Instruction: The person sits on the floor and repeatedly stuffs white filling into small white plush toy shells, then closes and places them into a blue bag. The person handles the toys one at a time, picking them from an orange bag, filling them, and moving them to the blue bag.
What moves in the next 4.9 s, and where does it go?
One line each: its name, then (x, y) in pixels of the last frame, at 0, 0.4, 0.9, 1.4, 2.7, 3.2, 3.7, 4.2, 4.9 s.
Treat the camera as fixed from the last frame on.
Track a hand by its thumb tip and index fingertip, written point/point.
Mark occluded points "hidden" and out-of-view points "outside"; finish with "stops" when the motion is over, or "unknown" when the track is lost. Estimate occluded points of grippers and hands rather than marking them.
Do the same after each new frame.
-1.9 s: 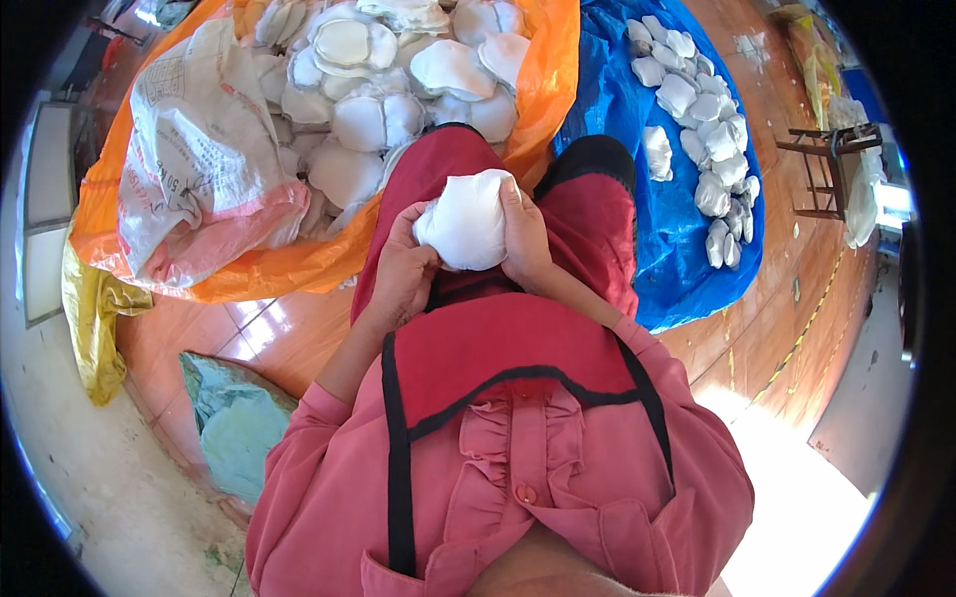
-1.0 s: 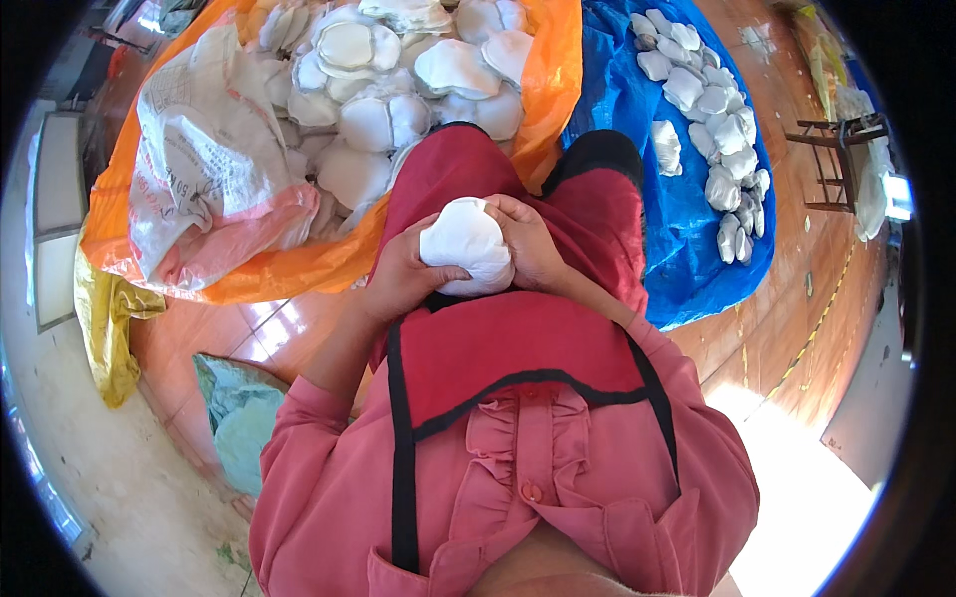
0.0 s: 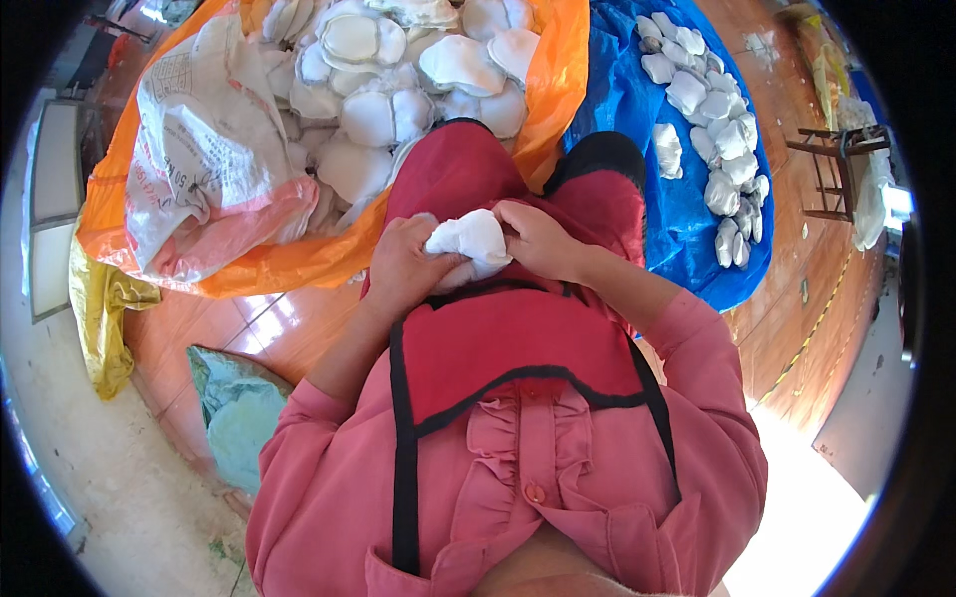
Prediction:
white plush toy shell with a printed face: (469, 246) (479, 238) (461, 238) (466, 237) (457, 195) (462, 201) (477, 214) (475, 205) (466, 172)
left hand: (458, 258)/(447, 236) (444, 258)/(434, 240) (436, 261)/(425, 227) (453, 261)/(441, 210) (451, 199)/(448, 199) (457, 212)/(460, 199) (474, 218)/(476, 203) (457, 199)/(455, 190) (453, 183)/(431, 174)
right hand: (494, 237)/(491, 227) (519, 231)/(517, 221) (499, 227)/(498, 222) (506, 221)/(509, 217) (482, 201)/(485, 198) (485, 219)/(485, 203) (499, 212)/(503, 202) (498, 209)/(480, 196) (483, 204)/(475, 176)

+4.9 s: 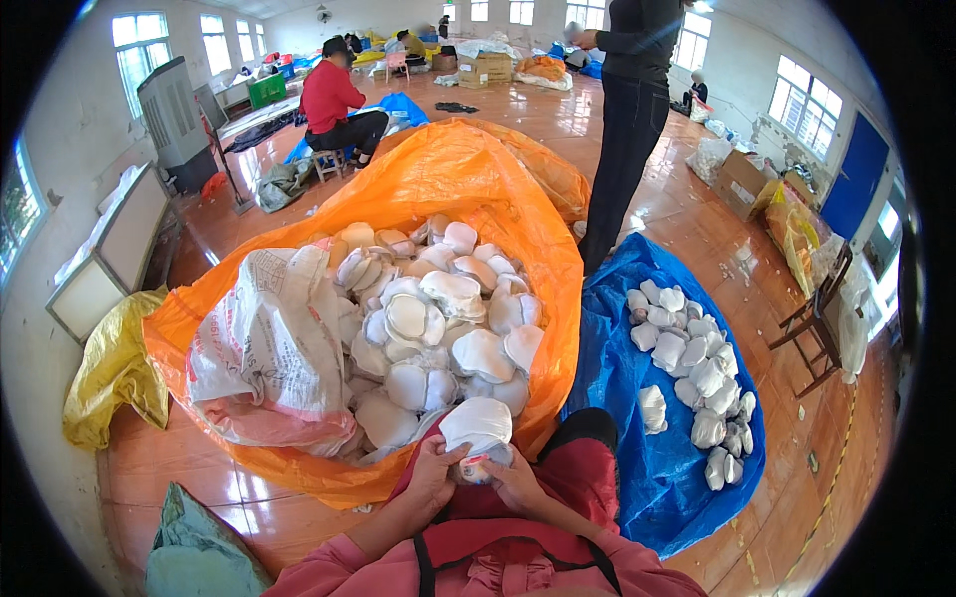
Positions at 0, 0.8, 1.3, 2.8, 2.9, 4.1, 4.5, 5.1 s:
white plush toy shell with a printed face: (476, 437) (476, 439) (482, 446) (486, 472) (484, 472) (501, 478) (517, 480) (535, 462)
left hand: (465, 444)/(450, 436) (477, 462)/(478, 449) (476, 466)/(482, 450) (475, 486)/(479, 475) (474, 487)/(477, 477) (478, 492)/(480, 480) (495, 492)/(499, 482) (509, 481)/(508, 472)
right hand: (486, 461)/(483, 441) (489, 455)/(484, 443) (494, 461)/(483, 448) (506, 452)/(501, 439) (506, 453)/(500, 440) (521, 467)/(507, 450) (529, 456)/(523, 448) (564, 440)/(540, 434)

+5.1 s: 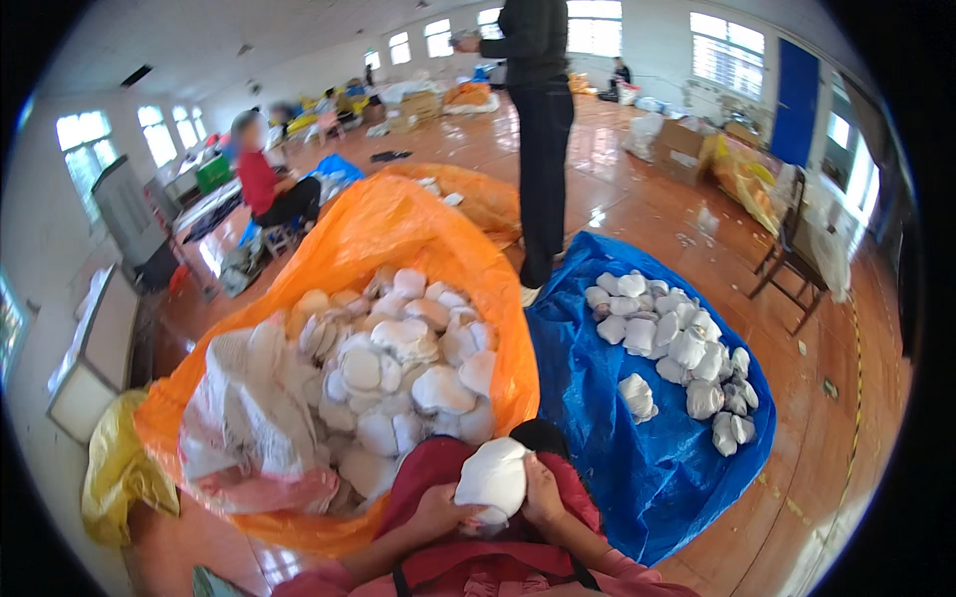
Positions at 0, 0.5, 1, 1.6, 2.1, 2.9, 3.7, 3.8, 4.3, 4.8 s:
white plush toy shell with a printed face: (491, 482) (500, 454) (507, 458) (515, 462) (510, 463) (592, 448) (655, 382) stops
left hand: (484, 505)/(484, 496) (497, 478)/(495, 465) (501, 474)/(502, 463) (504, 465)/(510, 458) (502, 466)/(503, 462) (486, 473)/(481, 452) (383, 495)/(383, 490) (386, 492)/(383, 487) (400, 434)/(384, 445) (381, 436)/(386, 443)
right hand: (531, 455)/(508, 453) (523, 474)/(502, 469) (528, 475)/(512, 465) (522, 495)/(516, 470) (507, 507)/(503, 478) (587, 469)/(582, 460) (626, 450)/(625, 445) (605, 464)/(604, 458) (523, 500)/(515, 492) unknown

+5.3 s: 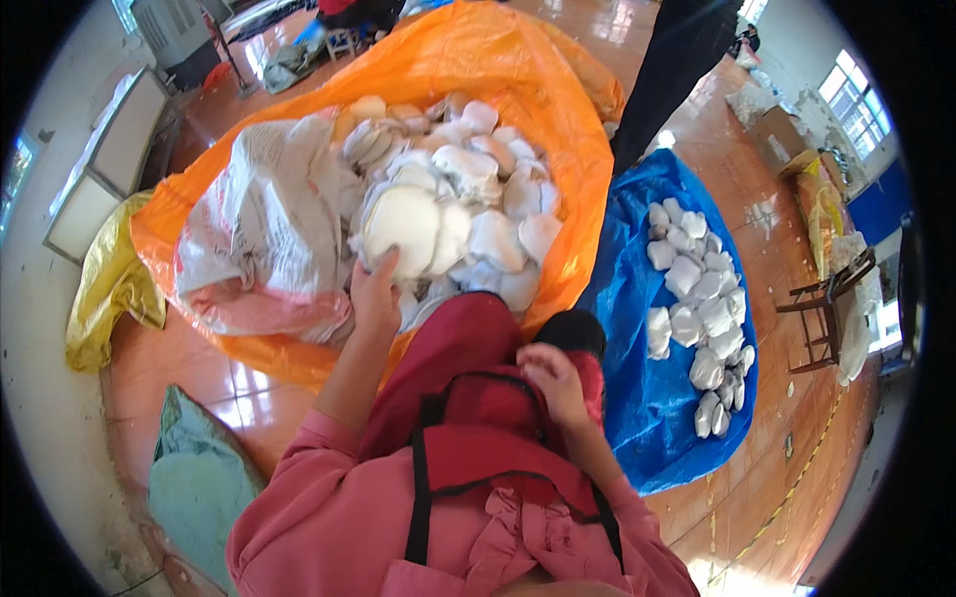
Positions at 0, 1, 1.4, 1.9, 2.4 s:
flat white plush shell with a seam: (414, 231) (517, 317) (538, 345) (530, 327) (534, 332)
left hand: (394, 255)/(381, 247) (486, 338)/(490, 316) (505, 319)/(511, 304) (490, 311)/(489, 297) (500, 322)/(498, 307)
right hand: (527, 369)/(524, 353) (531, 324)/(524, 303) (501, 370)/(506, 324) (535, 356)/(535, 330) (536, 342)/(537, 336)

